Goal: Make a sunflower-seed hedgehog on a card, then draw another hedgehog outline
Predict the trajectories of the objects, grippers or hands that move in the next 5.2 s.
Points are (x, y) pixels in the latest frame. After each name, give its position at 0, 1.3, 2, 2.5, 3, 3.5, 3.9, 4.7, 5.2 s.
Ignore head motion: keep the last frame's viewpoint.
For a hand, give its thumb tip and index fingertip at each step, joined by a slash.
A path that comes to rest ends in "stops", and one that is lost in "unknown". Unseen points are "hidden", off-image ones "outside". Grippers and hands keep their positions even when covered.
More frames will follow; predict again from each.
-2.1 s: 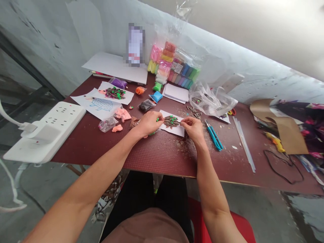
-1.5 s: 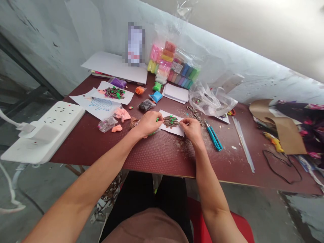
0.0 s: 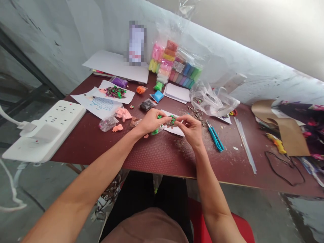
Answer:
open bag of green clay: (155, 130) hidden hidden hidden hidden (168, 119) (167, 120) (163, 122) (158, 116)
left hand: (171, 118)/(168, 125) (162, 123)/(165, 115) (162, 123)/(165, 115) (162, 123)/(165, 115) (164, 120)/(166, 114) (169, 118)/(169, 112) (171, 121)/(170, 115) (166, 128)/(169, 123) (162, 119)/(165, 113)
right hand: (176, 121)/(176, 121) (181, 123)/(180, 122) (180, 123)/(179, 121) (189, 120)/(187, 120) (194, 116)/(192, 115) (177, 120)/(176, 122) (173, 123)/(171, 122) (175, 124)/(173, 127) (186, 130)/(184, 134)

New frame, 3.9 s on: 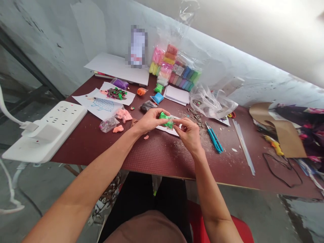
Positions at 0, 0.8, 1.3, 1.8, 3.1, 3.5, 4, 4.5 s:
open bag of green clay: (167, 122) (163, 123) (158, 117) (154, 128) (153, 131) stops
left hand: (171, 122)/(170, 117) (166, 129)/(169, 124) (162, 120)/(165, 115) (164, 119)/(165, 119) (162, 121)/(164, 119) stops
right hand: (173, 124)/(170, 124) (175, 126)/(173, 128) (185, 131)/(184, 135) (187, 129)/(186, 128) (183, 123)/(183, 122) (183, 126)/(182, 126) (179, 129)/(178, 130) (180, 129)/(178, 130)

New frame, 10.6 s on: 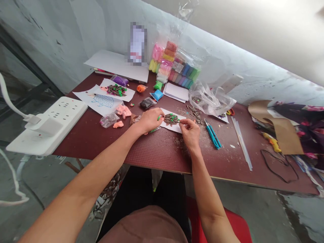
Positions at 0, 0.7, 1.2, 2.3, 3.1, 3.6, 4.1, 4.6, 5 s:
card with sunflower-seed hedgehog: (172, 121) (172, 121) (172, 121) (172, 121) (170, 121) (170, 121) (174, 120) (178, 107) (163, 89)
open bag of green clay: (154, 130) (153, 130) (154, 130) (154, 130) (151, 126) (148, 126) (148, 127) (151, 125) (152, 128)
left hand: (162, 118)/(164, 117) (162, 118)/(164, 116) (162, 118)/(164, 117) (162, 117)/(164, 116) (153, 115)/(156, 111) (151, 116)/(153, 117) (152, 115)/(154, 116) (155, 113)/(157, 115) (159, 118)/(162, 120)
right hand: (180, 123)/(178, 123) (176, 123)/(174, 124) (176, 123)/(174, 123) (183, 121)/(180, 121) (186, 122)/(184, 124) (184, 122)/(182, 122) (186, 121)/(185, 118) (188, 111)/(189, 109) (174, 95)/(176, 92)

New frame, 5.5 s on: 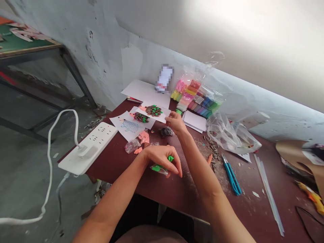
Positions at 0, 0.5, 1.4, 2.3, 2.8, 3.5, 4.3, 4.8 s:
card with sunflower-seed hedgehog: (153, 111) (142, 112) (142, 115) stops
open bag of green clay: (160, 169) (158, 165) (162, 156) (177, 154) (190, 158) (185, 157) (169, 149) (172, 143)
left hand: (178, 175)/(182, 179) (180, 174)/(183, 174) (186, 151)/(180, 153) (179, 147)/(180, 138) (190, 147)/(187, 141) (180, 145)/(179, 140) (165, 135)/(166, 136) (167, 132)/(170, 133)
right hand: (164, 118)/(166, 113) (152, 119)/(154, 114) (163, 119)/(160, 117) (194, 150)/(189, 148) (187, 148)/(187, 155) (190, 149)/(184, 153) (194, 140)/(191, 140) (193, 126)/(191, 126)

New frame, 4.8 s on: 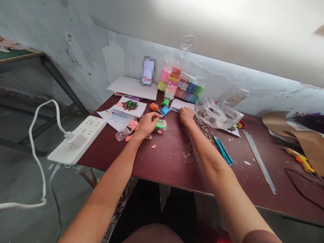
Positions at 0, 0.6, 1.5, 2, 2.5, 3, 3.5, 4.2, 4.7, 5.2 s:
open bag of green clay: (160, 124) (159, 129) hidden hidden hidden (154, 132) stops
blank white card: hidden (179, 110) (179, 110) (174, 122) (173, 125) (175, 135) (180, 144) stops
blank white card: hidden (180, 107) (181, 107) (172, 118) (171, 121) (158, 103) (173, 117) (182, 109) stops
orange pen-shaped tool: (201, 141) (201, 141) (201, 141) (201, 141) (201, 141) (201, 141) (201, 141) (201, 141) (201, 135) (200, 128)
left hand: (157, 118)/(160, 119) (159, 120)/(161, 123) (164, 118)/(165, 120) (169, 122)/(165, 118) (168, 122)/(168, 119) (152, 105)/(148, 100) (165, 116)/(164, 112) (176, 142)/(178, 134) (176, 140)/(178, 133) (174, 136)/(177, 133)
right hand: (183, 111)/(181, 112) (186, 112)/(185, 115) (180, 115)/(180, 118) (168, 130)/(171, 130) (172, 129)/(184, 113) (183, 140)/(179, 141) (183, 126)/(180, 127) (191, 122)/(189, 125) (197, 136)/(200, 143) (196, 131)/(196, 132)

